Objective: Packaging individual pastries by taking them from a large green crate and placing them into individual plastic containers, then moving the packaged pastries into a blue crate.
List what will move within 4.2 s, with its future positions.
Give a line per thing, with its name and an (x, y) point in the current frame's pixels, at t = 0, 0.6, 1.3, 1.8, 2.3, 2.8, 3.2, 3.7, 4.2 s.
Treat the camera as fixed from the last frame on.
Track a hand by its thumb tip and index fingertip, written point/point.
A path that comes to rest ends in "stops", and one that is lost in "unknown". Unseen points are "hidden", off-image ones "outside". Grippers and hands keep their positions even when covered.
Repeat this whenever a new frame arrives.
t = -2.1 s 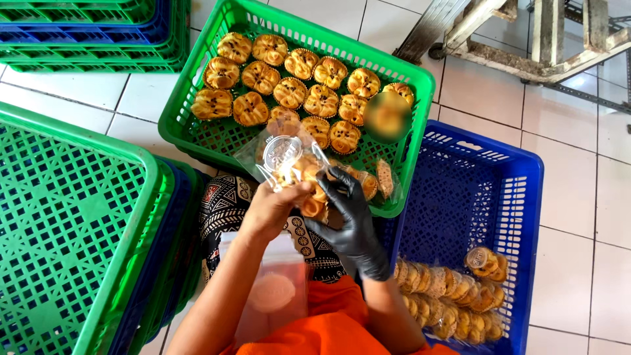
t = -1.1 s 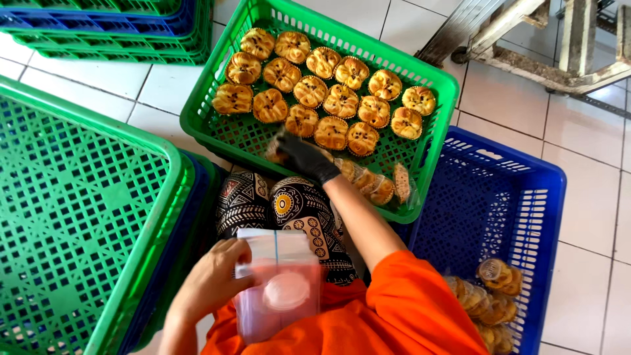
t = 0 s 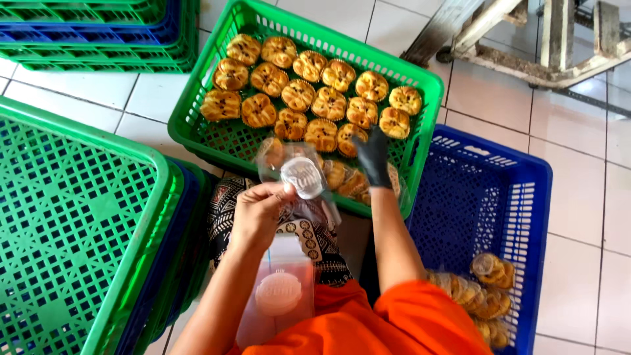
golden pastry in paper cup: (351, 140) (366, 163) (317, 183) (307, 173) (245, 137) (242, 143) stops
golden pastry in paper cup: (321, 135) (321, 135) (321, 135) (321, 135) (321, 135) (321, 135) (321, 135) (318, 120) (339, 148)
clear plastic bag with logo: (301, 179) (274, 148) (293, 155) (307, 170) (246, 139) stops
clear plastic bag with logo: (278, 291) (278, 291) (278, 291) (278, 291) (278, 291) (268, 279) (302, 183) (257, 136) (267, 145)
left hand: (296, 187)/(294, 190) (265, 157)/(272, 158) (323, 184)/(316, 180) (331, 196)/(322, 199) (253, 285)/(243, 256) (238, 244)/(251, 221) (301, 192)/(298, 200) (262, 145)/(266, 147) (272, 149)/(280, 151)
right hand: (355, 126)/(363, 117) (352, 173)/(386, 150) (310, 201)/(345, 171) (327, 189)/(334, 163) (255, 136)/(247, 128) (297, 208)/(283, 171) (310, 191)/(312, 174) (308, 130)/(332, 107) (335, 154)/(364, 140)

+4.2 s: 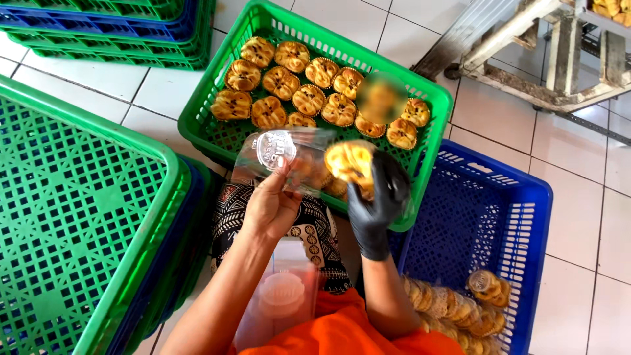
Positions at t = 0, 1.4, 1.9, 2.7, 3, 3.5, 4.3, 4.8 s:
golden pastry in paper cup: (352, 165) (325, 191) (320, 192) (282, 158) (235, 144) (240, 138) stops
golden pastry in paper cup: (301, 125) (301, 125) (301, 125) (301, 125) (301, 125) (301, 125) (298, 133) (313, 117)
clear plastic bag with logo: (281, 156) (307, 168) (308, 177) (282, 158) (235, 144) (240, 137) stops
clear plastic bag with logo: (280, 291) (280, 291) (280, 291) (280, 291) (277, 298) (278, 285) (261, 162) (245, 148)
left hand: (284, 160)/(292, 163) (334, 196)/(330, 180) (310, 180)/(318, 187) (294, 223)/(295, 234) (245, 283)/(226, 278) (250, 269)/(255, 257) (257, 165)/(260, 172) (242, 151)/(248, 150)
right hand: (347, 170)/(378, 159) (318, 210)/(344, 173) (312, 210)/(342, 191) (300, 159)/(307, 142) (239, 148)/(240, 134) (303, 254)/(279, 207) (295, 124)/(307, 130) (309, 129)/(332, 109)

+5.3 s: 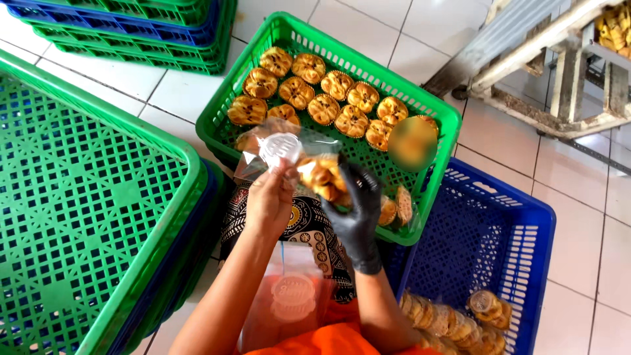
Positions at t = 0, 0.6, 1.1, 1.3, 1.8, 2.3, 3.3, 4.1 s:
golden pastry in paper cup: (324, 177) (317, 193) (342, 185) (380, 175) (406, 172) (419, 169) stops
golden pastry in paper cup: (411, 148) (411, 148) (411, 148) (411, 148) (411, 148) (411, 148) (408, 141) (343, 192)
clear plastic bag with logo: (283, 154) (320, 174) (344, 184) (379, 172) (406, 170) (419, 168) stops
clear plastic bag with logo: (291, 295) (291, 295) (291, 295) (291, 295) (296, 279) (316, 232) (265, 168) (302, 164)
left hand: (284, 159)/(289, 160) (330, 198)/(324, 195) (352, 213)/(347, 211) (350, 248)/(347, 230) (274, 276)/(270, 261) (294, 230)/(299, 226) (269, 185)/(276, 189) (330, 188)/(329, 180)
right hand: (322, 189)/(343, 161) (331, 208)/(357, 171) (359, 208)/(370, 179) (391, 175)/(399, 169) (412, 168)/(415, 162) (321, 250)/(316, 219) (393, 150)/(421, 137) (334, 211)/(357, 171)

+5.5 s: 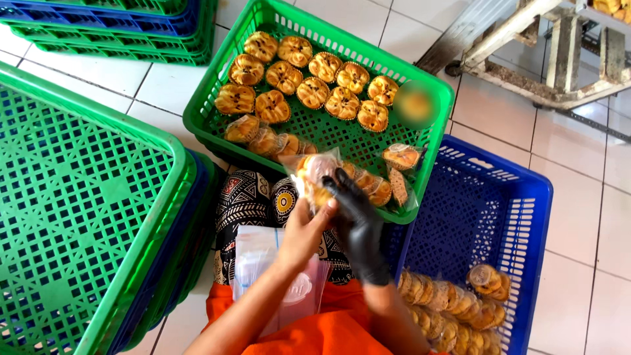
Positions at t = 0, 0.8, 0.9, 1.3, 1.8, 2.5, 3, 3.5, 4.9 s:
golden pastry in paper cup: (315, 180) (378, 156) stops
golden pastry in paper cup: (373, 116) (373, 116) (373, 116) (373, 116) (373, 116) (368, 128) (318, 166) (310, 170) (357, 144)
clear plastic bag with logo: (317, 177) (377, 155) stops
clear plastic bag with logo: (291, 286) (291, 275) (288, 269) (286, 255) (303, 165) (271, 115) (294, 136) (307, 157) (356, 142)
left hand: (340, 204)/(336, 201) (276, 267)/(264, 253) (270, 254)/(267, 256) (260, 239)/(269, 233) (296, 181)/(299, 191) (273, 136)/(282, 136) (312, 171)/(307, 158) (324, 189)/(316, 194) (258, 253)/(255, 250)
right hand: (328, 206)/(331, 183) (375, 164)/(372, 148) (353, 180)/(351, 167) (296, 258)/(293, 218) (342, 129)/(346, 125) (358, 140)/(390, 120) (315, 188)/(339, 158) (315, 194)/(320, 165) (319, 221)/(314, 203)

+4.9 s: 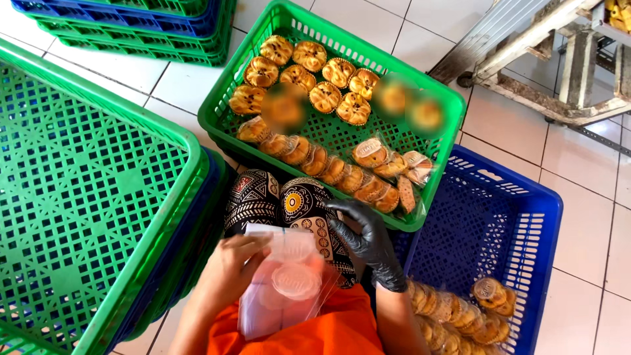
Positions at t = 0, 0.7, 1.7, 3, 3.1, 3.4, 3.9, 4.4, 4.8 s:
golden pastry in paper cup: (353, 108) (356, 104) (385, 161) (326, 179) (325, 180) (336, 198) (338, 156) (358, 141) (358, 135)
clear plastic bag with logo: (291, 261) (291, 161) (298, 148) (302, 149) (302, 150) (329, 178) (338, 153) (356, 139) (357, 134)
clear plastic bag with logo: hidden (297, 275) (297, 275) (297, 275) (297, 275) (297, 275) (297, 275) (297, 267) (304, 212)
left hand: (267, 251)/(264, 248) (280, 164)/(285, 171) (279, 147)/(286, 149) (326, 182)/(321, 167) (324, 182)/(319, 167) (346, 216)/(339, 201) (316, 246)/(319, 238) (280, 252)/(278, 250) (293, 226)/(295, 215)
right hand: (330, 222)/(325, 204) (348, 116)/(365, 99) (369, 169)/(414, 163) (321, 212)/(355, 171) (322, 223)/(353, 171) (346, 214)/(370, 166) (342, 173)/(348, 147) (363, 157)/(363, 132) (310, 216)/(313, 206)

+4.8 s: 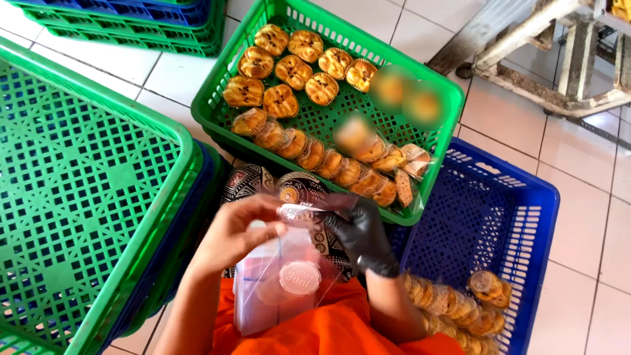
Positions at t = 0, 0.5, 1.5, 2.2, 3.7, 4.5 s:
golden pastry in paper cup: (280, 101) (279, 99) (308, 111) (299, 175) (317, 140) (327, 137)
clear plastic bag with logo: (299, 213) (230, 157) (237, 146) (252, 153) (316, 142) (326, 135)
clear plastic bag with logo: (297, 278) (297, 278) (297, 278) (297, 278) (297, 278) (285, 254)
left hand: (288, 228)/(289, 215) (224, 171)/(229, 173) (231, 157)/(236, 155) (251, 164)/(259, 165) (299, 247)/(300, 230) (272, 237)/(263, 246)
right hand: (306, 216)/(308, 206) (284, 118)/(287, 83) (306, 121)/(316, 103) (300, 189)/(317, 154) (325, 161)/(328, 140) (291, 253)/(292, 223)

